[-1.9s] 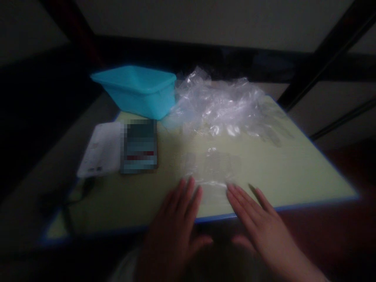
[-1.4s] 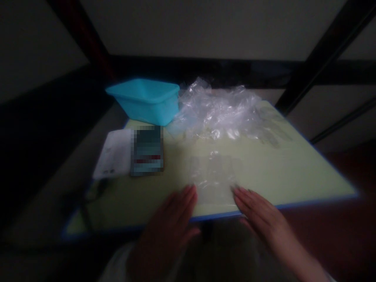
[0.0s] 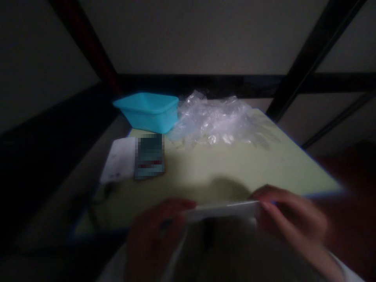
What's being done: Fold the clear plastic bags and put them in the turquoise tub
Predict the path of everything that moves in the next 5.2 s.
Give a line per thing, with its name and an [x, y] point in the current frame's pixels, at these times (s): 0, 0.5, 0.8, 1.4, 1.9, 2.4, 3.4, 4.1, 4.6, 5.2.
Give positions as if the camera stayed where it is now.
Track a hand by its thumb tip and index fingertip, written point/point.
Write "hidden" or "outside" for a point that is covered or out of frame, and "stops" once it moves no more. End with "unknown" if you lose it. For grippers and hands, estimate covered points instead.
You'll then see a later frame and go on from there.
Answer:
clear plastic bag: [222, 211] [213, 187] [212, 182] [218, 178] [214, 179] [214, 179] [213, 179] [213, 179] stops
left hand: [180, 211]/[191, 211] [188, 167]/[187, 174] [185, 164]/[180, 157] [197, 184]/[200, 171] [195, 179]/[195, 166] [238, 177]/[222, 157] [194, 184]/[193, 163] [194, 190]/[201, 184] stops
right hand: [261, 202]/[256, 205] [225, 159]/[230, 167] [225, 154]/[230, 162] [240, 172]/[250, 180] [227, 181]/[218, 156] [223, 185]/[214, 159] [236, 181]/[223, 159] [251, 196]/[240, 193] [249, 194]/[240, 195] [241, 181]/[230, 180]

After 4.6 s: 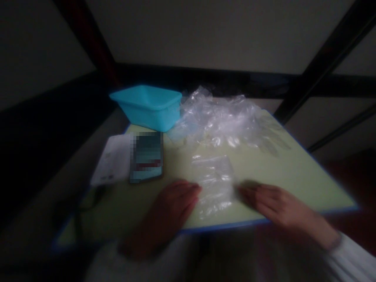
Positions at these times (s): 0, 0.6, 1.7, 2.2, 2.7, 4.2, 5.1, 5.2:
clear plastic bag: [215, 186] [213, 186] [210, 174] [210, 170] [209, 169] [213, 171] [218, 170] [218, 170]
left hand: [195, 198]/[203, 193] [194, 198]/[202, 190] [179, 179]/[181, 158] [183, 176]/[181, 156] [183, 173]/[179, 155] [245, 191]/[227, 167] [214, 195]/[214, 178] [209, 194]/[211, 179]
right hand: [256, 207]/[245, 207] [248, 192]/[234, 189] [233, 168]/[235, 170] [227, 162]/[233, 170] [229, 161]/[230, 166] [231, 160]/[232, 155] [239, 160]/[232, 158] [238, 161]/[233, 161]

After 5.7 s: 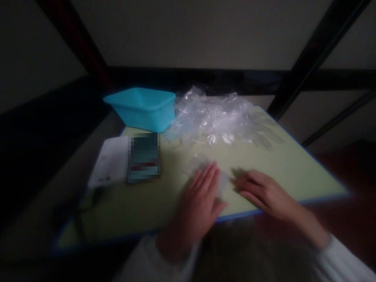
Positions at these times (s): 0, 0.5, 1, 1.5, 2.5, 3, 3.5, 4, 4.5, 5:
left hand: [215, 193]/[211, 168] [239, 218]/[229, 178] [238, 223]/[230, 180] [228, 228]/[228, 187] [223, 224]/[219, 183] stops
right hand: [243, 193]/[234, 186] [239, 195]/[230, 182] [239, 193]/[233, 183] [238, 197]/[230, 181] [238, 222]/[226, 194] [238, 224]/[224, 194] [238, 225]/[225, 192] [238, 221]/[223, 192] [238, 221]/[224, 199] [239, 222]/[226, 203]

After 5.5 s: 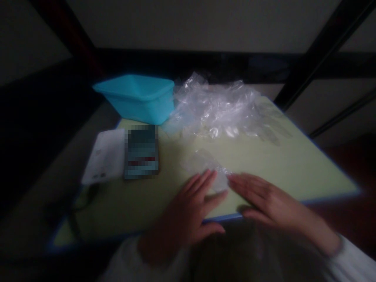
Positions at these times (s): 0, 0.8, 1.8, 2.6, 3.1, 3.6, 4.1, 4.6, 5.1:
clear plastic bag: [207, 170] [209, 169] [210, 171] [206, 176] [206, 177] [205, 177] [207, 179] [210, 180] [209, 175]
left hand: [226, 234]/[228, 193] [232, 210]/[227, 171] [203, 168]/[200, 147] [191, 202]/[200, 184] [193, 211]/[206, 196] [193, 209]/[206, 192] [197, 209]/[205, 192] [203, 212]/[206, 191] [201, 187]/[206, 193]
right hand: [241, 214]/[228, 186] [230, 239]/[222, 184] [228, 230]/[221, 185] [229, 184]/[226, 186] [235, 197]/[228, 197] [230, 199]/[221, 195] [229, 198]/[225, 198] [229, 196]/[225, 198] [226, 198]/[220, 190]

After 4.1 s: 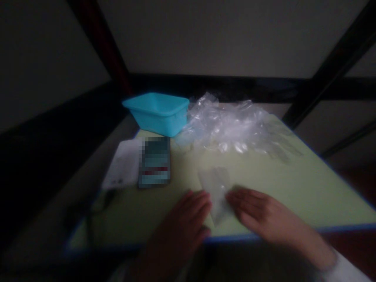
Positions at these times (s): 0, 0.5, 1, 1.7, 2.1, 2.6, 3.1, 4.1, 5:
clear plastic bag: [216, 193] [219, 195] [219, 189] [216, 180] [216, 181] [215, 182] [216, 183] [215, 181] [218, 180]
left hand: [205, 225]/[214, 207] [211, 228]/[215, 206] [211, 201]/[215, 207] [205, 187]/[204, 172] [206, 183]/[202, 164] [204, 181]/[200, 162] [212, 196]/[216, 177] [212, 200]/[216, 179] [207, 193]/[213, 175]
right hand: [238, 216]/[233, 215] [238, 213]/[234, 215] [236, 215]/[229, 205] [225, 178]/[229, 182] [226, 181]/[221, 170] [213, 201]/[209, 174] [216, 205]/[212, 173] [216, 208]/[212, 174] [229, 191]/[225, 192]

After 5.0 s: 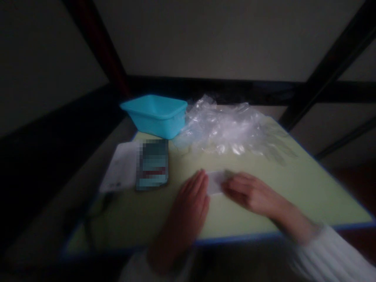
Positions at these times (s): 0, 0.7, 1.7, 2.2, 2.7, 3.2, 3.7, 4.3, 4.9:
clear plastic bag: [216, 183] [216, 184] [218, 196] [220, 185] [219, 161] [211, 149] [252, 98] [219, 138] [217, 143]
turquoise plastic tub: [157, 115] [157, 115] [157, 115] [157, 115] [157, 115] [157, 114] [183, 108] [223, 137] [224, 140]
left hand: [205, 196]/[211, 177] [207, 197]/[211, 182] [209, 195]/[207, 201] [208, 184]/[207, 190] [180, 134]/[183, 136] [162, 128]/[163, 124] [180, 143]/[187, 142] [206, 174]/[219, 161] [209, 178]/[223, 167]
right hand: [226, 194]/[223, 194] [230, 193]/[223, 192] [223, 184]/[224, 178] [222, 183]/[226, 171] [221, 160]/[225, 150] [214, 147]/[220, 143] [256, 94]/[267, 90] [225, 140]/[214, 134] [218, 142]/[204, 139]

